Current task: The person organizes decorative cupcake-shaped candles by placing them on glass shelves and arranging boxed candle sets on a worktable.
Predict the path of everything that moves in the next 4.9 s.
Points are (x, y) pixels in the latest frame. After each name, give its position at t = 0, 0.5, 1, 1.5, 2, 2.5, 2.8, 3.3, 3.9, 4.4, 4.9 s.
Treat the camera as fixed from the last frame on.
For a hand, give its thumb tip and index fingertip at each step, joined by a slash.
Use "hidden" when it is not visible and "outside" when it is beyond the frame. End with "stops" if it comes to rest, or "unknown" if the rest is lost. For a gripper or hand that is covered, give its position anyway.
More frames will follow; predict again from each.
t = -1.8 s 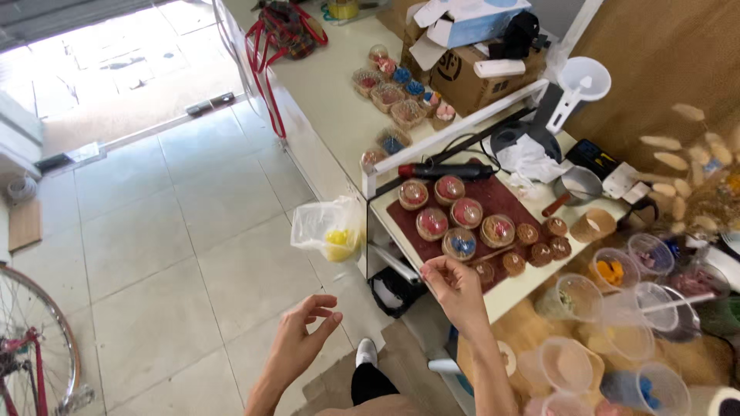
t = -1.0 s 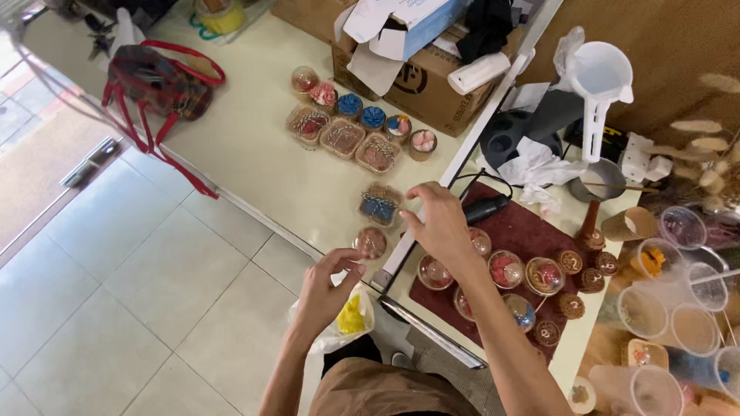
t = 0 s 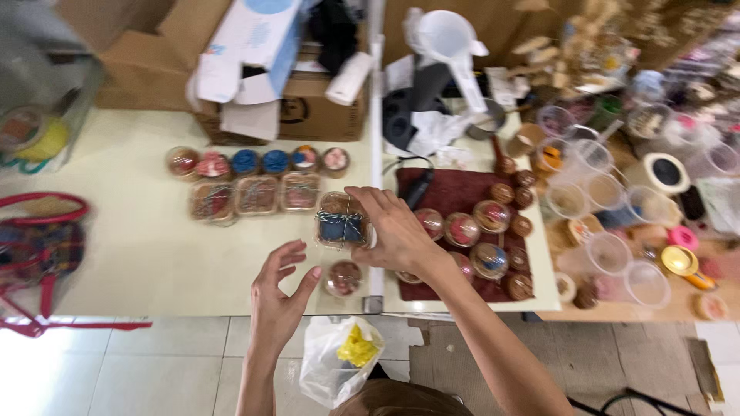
twine-tied clear box with blue candle: (341, 221) (629, 352) outside outside outside outside outside outside stops
left hand: (319, 269)/(300, 242) (619, 401)/(587, 299) outside outside outside outside outside outside (646, 358)/(624, 342) (536, 369)/(514, 354) (353, 320)/(341, 307)
right hand: (357, 255)/(350, 189) (657, 409)/(682, 317) outside outside outside outside outside outside (694, 226)/(681, 224) (537, 226)/(528, 213) (316, 192)/(314, 153)

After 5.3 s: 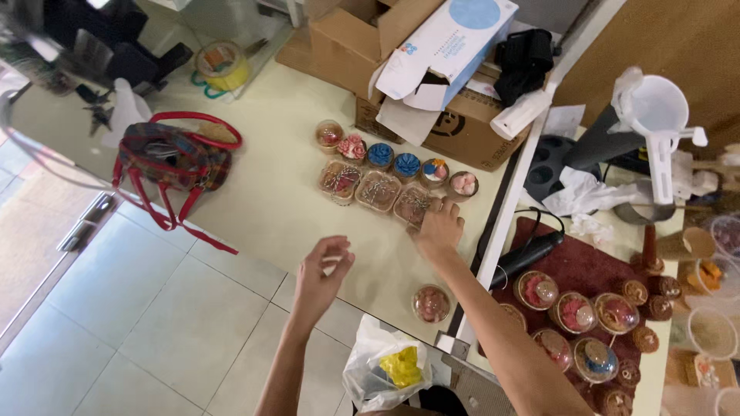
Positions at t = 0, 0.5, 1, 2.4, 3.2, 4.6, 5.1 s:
twine-tied clear box with pink candle: (414, 206) (426, 220) (640, 386) outside outside hidden hidden
left hand: (351, 254)/(346, 239) (392, 213)/(393, 177) (597, 373)/(599, 330) outside outside outside outside
right hand: (407, 231)/(439, 197) (416, 242)/(449, 209) outside/(708, 377) outside outside outside outside

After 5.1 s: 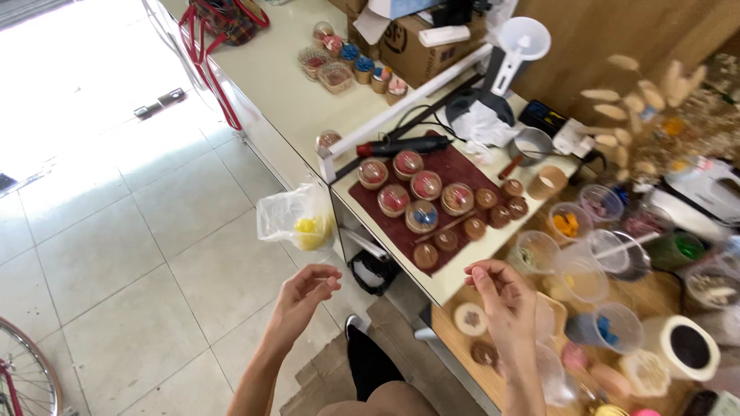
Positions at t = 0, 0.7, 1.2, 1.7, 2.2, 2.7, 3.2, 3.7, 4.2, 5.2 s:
twine-tied clear box with pale pink candle: (335, 76) (335, 76) (335, 76) (311, 78) (344, 102) (338, 91) (338, 91) (338, 91) (338, 91) (338, 81)
twine-tied clear box with red candle: (313, 61) (313, 61) (313, 61) (313, 61) (313, 61) (313, 61) (299, 78) (305, 81) (305, 81) (309, 86)
round candle with clear dome lid: (323, 32) (323, 32) (323, 32) (294, 36) (245, 55) (300, 73) (289, 68) stops
pink flower cupcake candle: (333, 44) (333, 44) (333, 44) (333, 44) (333, 44) (333, 44) (333, 44) (333, 44) (298, 46) (280, 79)
blue flower cupcake candle: (349, 53) (349, 53) (349, 53) (349, 53) (349, 53) (349, 53) (349, 53) (349, 53) (316, 58) (301, 67)
blue flower cupcake candle: (364, 66) (364, 66) (364, 66) (364, 66) (364, 66) (364, 66) (364, 66) (364, 66) (333, 76) (334, 72)
left hand: (329, 279)/(335, 274) (275, 74)/(280, 74) (300, 13)/(306, 17) (301, 22)/(306, 35) (252, 59)/(256, 55) (308, 93)/(310, 70) (296, 69)/(297, 62) (309, 15)/(323, 28) (323, 37)/(331, 56) (294, 54)/(315, 67)
right hand: (477, 273)/(471, 268) (364, 135)/(367, 133) (285, 63)/(305, 59) (292, 83)/(319, 61) (327, 114)/(363, 94) (300, 97)/(322, 87) (301, 96)/(318, 87) (299, 100)/(317, 93) (289, 100)/(308, 102) (332, 63)/(342, 65)

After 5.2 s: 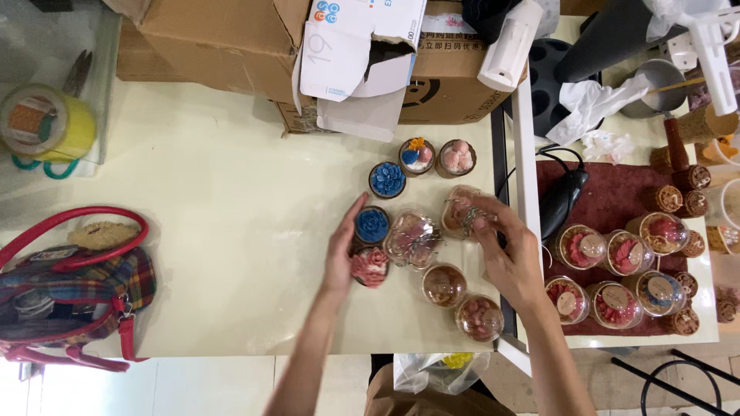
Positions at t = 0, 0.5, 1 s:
twine-tied clear box with pale pink candle: (467, 213) (487, 213) (487, 213)
twine-tied clear box with red candle: (413, 239) (434, 246) (434, 246)
pink flower cupcake candle: (369, 266) (391, 276) (381, 279)
blue flower cupcake candle: (371, 224) (389, 235) (389, 235)
left hand: (351, 220)/(367, 197) (390, 303)/(350, 249) (394, 293)/(359, 263)
right hand: (480, 219)/(476, 199) (511, 270)/(512, 245) (473, 297)/(475, 267)

